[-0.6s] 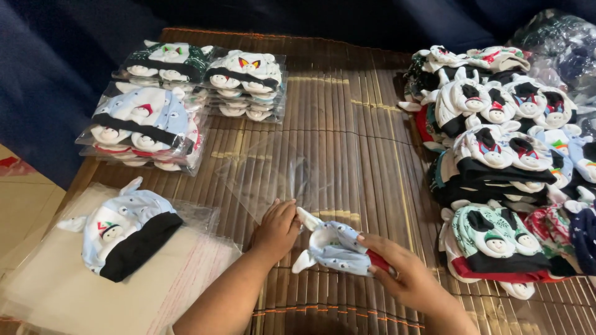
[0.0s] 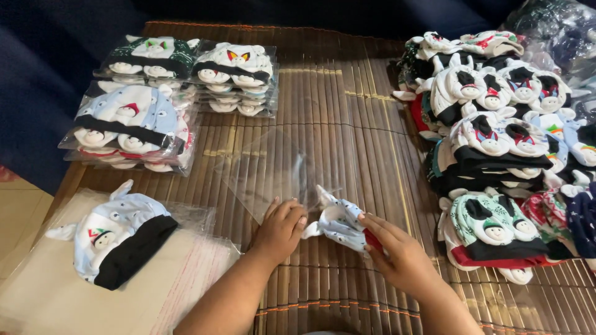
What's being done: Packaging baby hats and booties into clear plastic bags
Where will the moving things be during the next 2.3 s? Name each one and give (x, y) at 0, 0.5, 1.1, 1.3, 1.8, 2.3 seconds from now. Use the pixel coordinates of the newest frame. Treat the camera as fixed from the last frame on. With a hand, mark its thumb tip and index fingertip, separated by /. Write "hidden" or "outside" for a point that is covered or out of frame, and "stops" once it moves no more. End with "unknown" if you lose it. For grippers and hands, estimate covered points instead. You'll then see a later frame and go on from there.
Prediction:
light blue baby booties with red cuffs: (345, 226) (331, 211) (318, 212) (318, 216) (311, 199) (299, 184)
clear plastic bag: (272, 177) (270, 171) (258, 173) (255, 174) (292, 168) (291, 176)
left hand: (302, 220)/(303, 213) (306, 226)/(310, 197) (298, 229)/(303, 195) (295, 218)/(303, 196) (321, 238)/(335, 216) (324, 239)/(335, 219)
right hand: (369, 250)/(362, 218) (346, 239)/(352, 209) (322, 242)/(340, 207) (326, 250)/(340, 211) (329, 242)/(336, 217) (311, 222)/(313, 196)

